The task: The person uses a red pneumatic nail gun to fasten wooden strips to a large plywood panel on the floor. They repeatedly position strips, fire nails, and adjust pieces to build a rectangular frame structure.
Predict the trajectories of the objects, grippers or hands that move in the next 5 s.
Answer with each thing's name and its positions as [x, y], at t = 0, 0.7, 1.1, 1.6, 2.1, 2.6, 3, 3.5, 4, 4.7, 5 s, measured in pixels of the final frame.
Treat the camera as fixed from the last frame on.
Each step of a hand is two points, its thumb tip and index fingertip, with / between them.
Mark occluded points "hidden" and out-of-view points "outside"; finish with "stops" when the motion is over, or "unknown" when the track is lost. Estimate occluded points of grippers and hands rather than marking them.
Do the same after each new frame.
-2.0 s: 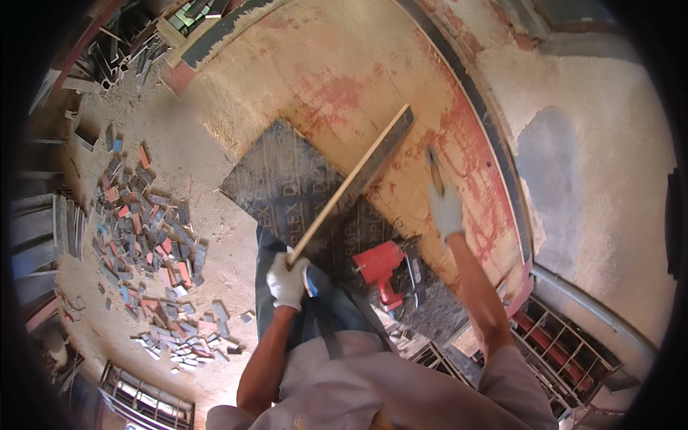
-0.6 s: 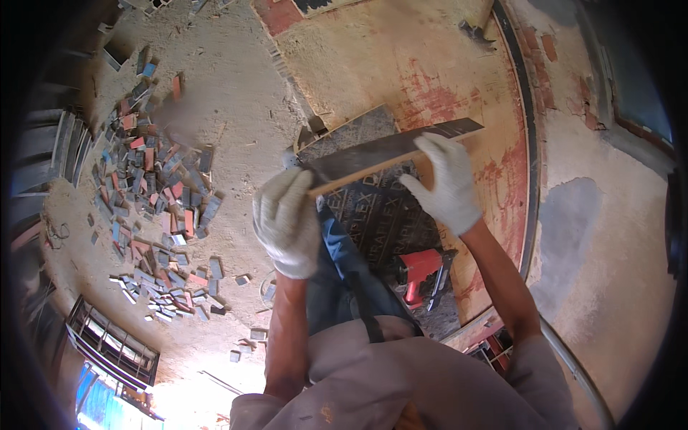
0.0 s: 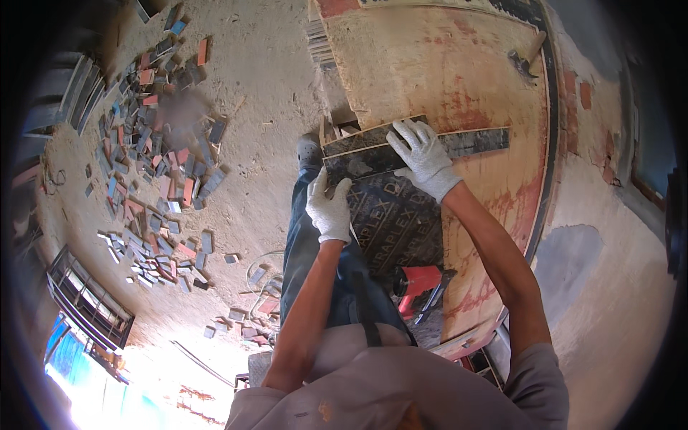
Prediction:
red pneumatic nail gun: [420, 287] [420, 287] [420, 287] [420, 287] [420, 287] [418, 284] [414, 281] [465, 283] [401, 200] [400, 207] [397, 207]
worn dark plywood strip: [417, 152] [417, 133] [417, 133] [418, 131] [418, 130] [429, 126] [425, 124] [421, 126] [419, 132] stops
left hand: [344, 181]/[326, 168] [340, 170]/[324, 157] [338, 169]/[323, 157] [338, 171]/[323, 159] [339, 167]/[322, 158] [333, 160]/[321, 154] [332, 157]/[321, 151] [339, 158]/[321, 154] [343, 163]/[329, 156] [343, 172]/[331, 158] [341, 181]/[331, 162]
right hand: [400, 171]/[390, 134] [400, 153]/[388, 120] [401, 153]/[390, 122] [401, 144]/[392, 129] [397, 141]/[391, 129] [419, 291]/[445, 274] [400, 295]/[431, 286] [441, 294]/[442, 284] [392, 238]/[395, 213] stops

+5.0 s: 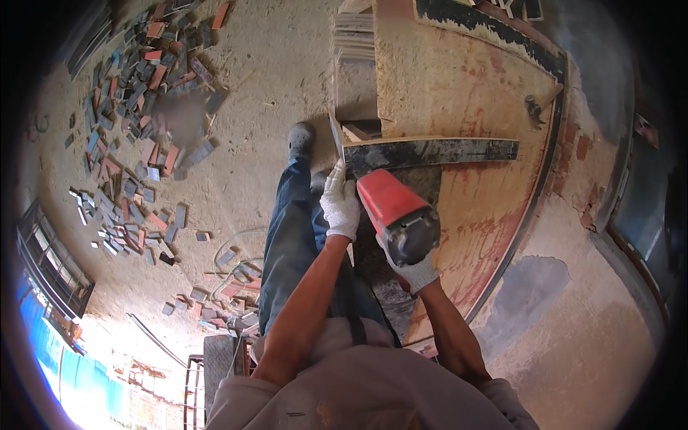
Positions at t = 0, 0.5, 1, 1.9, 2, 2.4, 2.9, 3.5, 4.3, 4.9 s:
red pneumatic nail gun: [397, 217] [435, 229] [473, 220] [475, 209] [478, 212] [482, 206] [458, 207] [446, 196] [428, 196] [408, 206]
worn dark plywood strip: [432, 152] [440, 150] [450, 149] [450, 148] [451, 150] [448, 148] [439, 148] [437, 146] [442, 149] [442, 149]
left hand: [348, 182]/[343, 161] [372, 177]/[348, 142] [405, 171]/[404, 136] [404, 169]/[401, 137] [403, 169]/[400, 137] [393, 152]/[391, 129] [345, 165]/[333, 155] [345, 164]/[338, 157] [315, 175]/[318, 179] [267, 194]/[271, 201]
right hand: [384, 245]/[392, 225] [403, 248]/[408, 245] [443, 227]/[444, 234] [451, 216]/[444, 212] [453, 217]/[446, 212] [453, 214]/[446, 207] [433, 220]/[429, 215] [420, 213]/[418, 210] [406, 214]/[406, 213] [394, 222]/[393, 225]

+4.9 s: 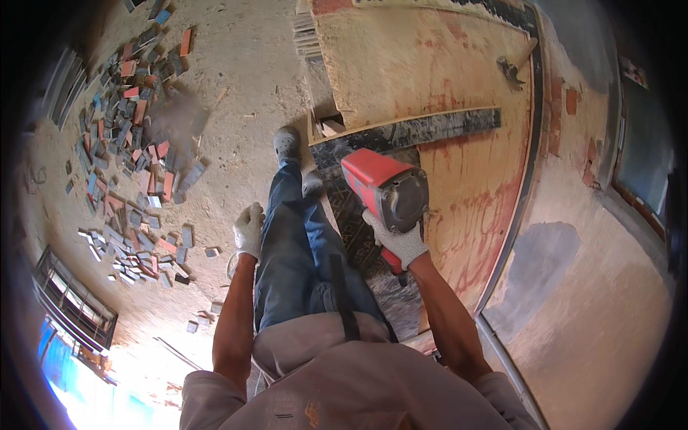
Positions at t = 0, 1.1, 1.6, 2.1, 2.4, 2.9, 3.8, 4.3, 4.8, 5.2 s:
red pneumatic nail gun: [384, 193] [438, 182] [423, 260] [352, 346] [339, 368] [399, 340] [412, 348] [419, 353] stops
large dark printed plywood panel: [359, 239] [359, 239] [359, 239] [359, 239] [359, 239] [389, 290] [487, 332] [539, 278] [537, 284] [547, 298]
worn dark plywood strip: [406, 132] [406, 132] [406, 132] [406, 132] [406, 132] [444, 164] [477, 354] [629, 269] [627, 305] [609, 358]
black plywood strip: hidden hidden hidden [421, 337] [421, 337] [423, 341] [412, 363] [460, 365] [466, 372] [487, 355]
left hand: [254, 205]/[260, 210] [249, 204]/[253, 208] [240, 226]/[245, 230] [304, 220]/[300, 221] [337, 278]/[332, 279] [372, 289]/[377, 286] [484, 350]/[482, 341] [547, 332]/[544, 317] [560, 313]/[555, 305] [479, 312]/[475, 308]
right hand: [374, 212]/[375, 214] [416, 189]/[408, 185] [410, 279]/[408, 278] [345, 349]/[343, 347] [326, 371]/[323, 372] [392, 345]/[393, 345] [427, 365]/[427, 362] [481, 368]/[479, 363] [478, 383]/[475, 378] [479, 388]/[481, 384]

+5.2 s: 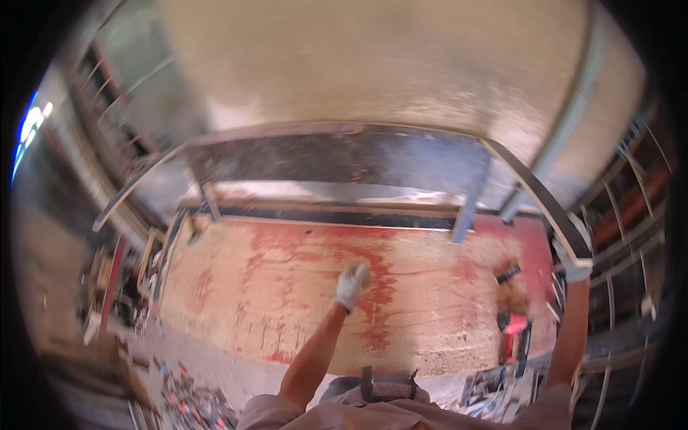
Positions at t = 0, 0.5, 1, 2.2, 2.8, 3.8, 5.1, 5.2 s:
large dark printed plywood panel: [344, 159] [331, 149] stops
worn dark plywood strip: [134, 183] [142, 255] stops
L-shaped plywood piece: hidden hidden hidden [133, 328] [125, 323] [149, 284] hidden hidden
L-shaped plywood piece: hidden hidden hidden [133, 310] [135, 330] [184, 407] outside outside
left hand: [362, 267]/[364, 270] outside [207, 422]/[212, 421] [133, 329]/[135, 337] [128, 329]/[130, 332] [145, 296]/[154, 306] [433, 429]/outside [464, 421]/[465, 427]
right hand: [567, 222]/[561, 217] [345, 344]/[347, 349] [220, 349]/[226, 353] [132, 311]/[136, 309] [124, 334]/[125, 334] [176, 418]/[177, 418] outside outside

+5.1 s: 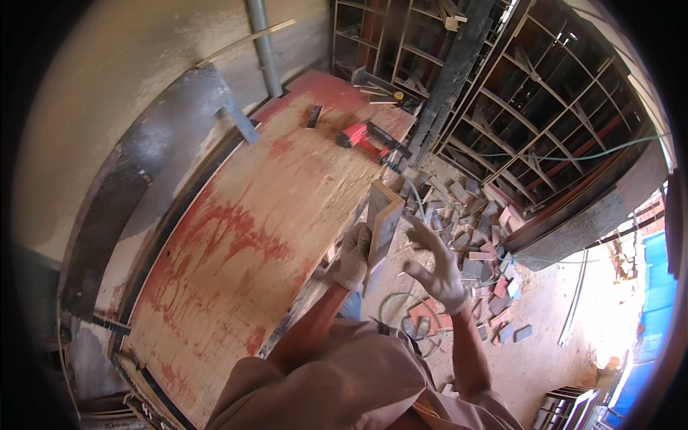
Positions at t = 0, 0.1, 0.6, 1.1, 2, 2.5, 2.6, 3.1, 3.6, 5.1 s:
red pneumatic nail gun: [363, 139] [363, 139] [363, 139] [363, 139] [363, 139] [363, 139] [363, 139] [356, 144] [402, 95] [405, 60]
black plywood strip: [245, 42] [245, 42] [245, 42] [247, 66] [288, 103] [290, 105] [290, 106] [299, 117] [304, 108] [314, 98]
L-shaped plywood piece: [382, 224] [397, 187] [323, 110] [342, 118] [365, 131] [364, 132] [361, 133] [358, 127] hidden hidden
left hand: [363, 229]/[374, 235] [373, 196]/[385, 200] [278, 48]/[254, 41] [288, 61]/[278, 58] [360, 127]/[335, 118] [359, 130]/[337, 122] [356, 132]/[336, 122] [366, 142]/[341, 140] [366, 134]/[352, 125] [368, 127]/[355, 116]
right hand: [403, 270]/[420, 223] [395, 217]/[410, 163] [323, 123]/[312, 97] [334, 116]/[317, 104] [356, 140]/[340, 116] [358, 143]/[337, 119] [360, 144]/[342, 118] [354, 167]/[363, 143] [408, 104]/[414, 106] [428, 81]/[445, 80]

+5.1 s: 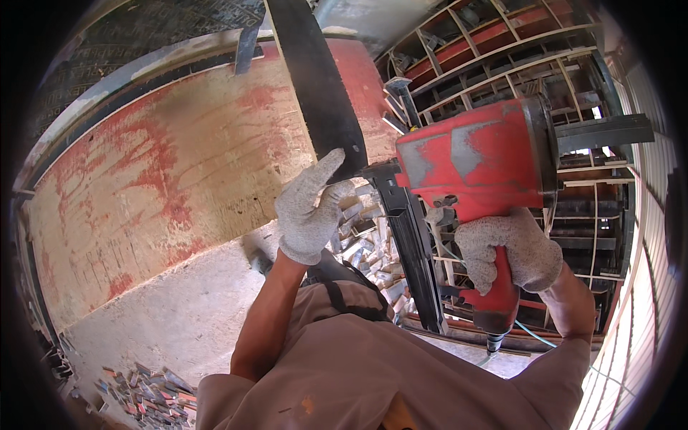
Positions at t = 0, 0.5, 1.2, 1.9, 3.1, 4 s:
red pneumatic nail gun: [473, 177] [482, 138] [399, 47] [417, 48] [409, 50] outside
black plywood strip: [320, 86] [294, 74] [294, 121] [275, 142] [270, 130] [281, 76]
left hand: [343, 187]/[339, 162] [337, 183]/[327, 158] [317, 201]/[285, 205] [291, 212]/[286, 171] [295, 203]/[290, 178] [209, 165]/[212, 159]
right hand: [468, 238]/[487, 264] [500, 188]/[510, 211] [431, 78]/[410, 80] [438, 69]/[420, 75] [443, 76]/[456, 73] outside

